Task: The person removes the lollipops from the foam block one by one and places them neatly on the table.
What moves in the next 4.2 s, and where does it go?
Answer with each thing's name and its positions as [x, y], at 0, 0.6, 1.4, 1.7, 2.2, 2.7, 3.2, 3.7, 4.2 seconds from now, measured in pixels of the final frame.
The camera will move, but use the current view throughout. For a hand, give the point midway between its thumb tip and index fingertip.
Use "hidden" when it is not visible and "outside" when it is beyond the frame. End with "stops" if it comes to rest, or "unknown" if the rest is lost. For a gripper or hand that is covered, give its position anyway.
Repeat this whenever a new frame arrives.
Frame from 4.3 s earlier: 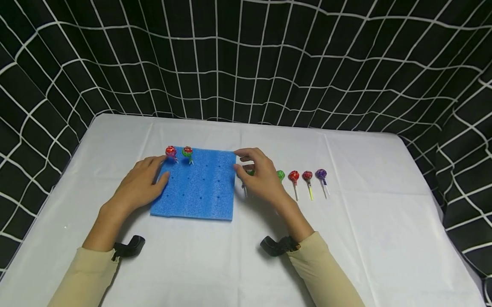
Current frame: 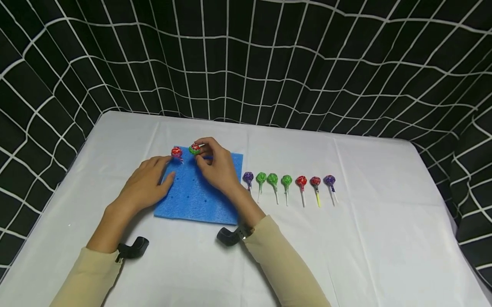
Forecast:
green and red wrapped lollipop: [194, 150] [201, 152] [218, 160] [228, 164] [251, 164] [275, 167] [292, 168] [315, 167] [331, 171]
right hand: [211, 151] [216, 153] [232, 161] [242, 164] [262, 165] [283, 168] [299, 169] [319, 168] [334, 171]

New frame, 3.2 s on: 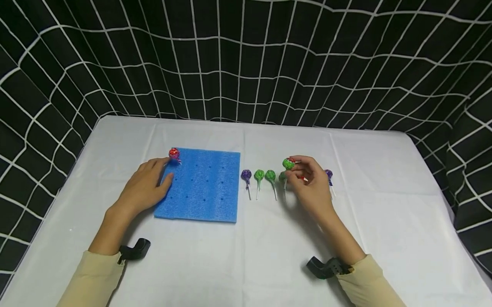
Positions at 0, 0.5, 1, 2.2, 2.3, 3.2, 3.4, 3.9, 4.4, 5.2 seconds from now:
green and red wrapped lollipop: [288, 165] [311, 162] [327, 165] [340, 178] stops
right hand: [295, 165] [315, 163] [330, 166] [348, 175] [348, 175] [347, 170] [343, 169] [313, 165] [271, 161] [221, 158]

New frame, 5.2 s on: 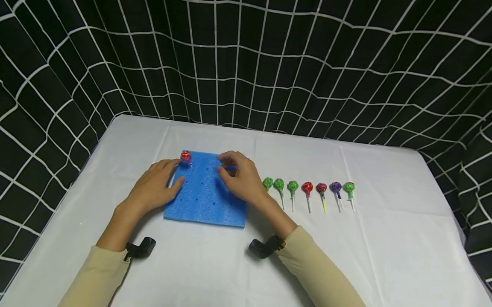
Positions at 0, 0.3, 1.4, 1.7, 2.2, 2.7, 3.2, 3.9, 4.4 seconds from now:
red and pink wrapped lollipop: [185, 157] [185, 157] [193, 149] [199, 147] [246, 146] [311, 162] [351, 172] [363, 183] [361, 191]
right hand: [231, 163] [210, 159] [211, 151] [216, 150] [258, 151] [315, 163] [350, 171] [363, 182] [365, 187]

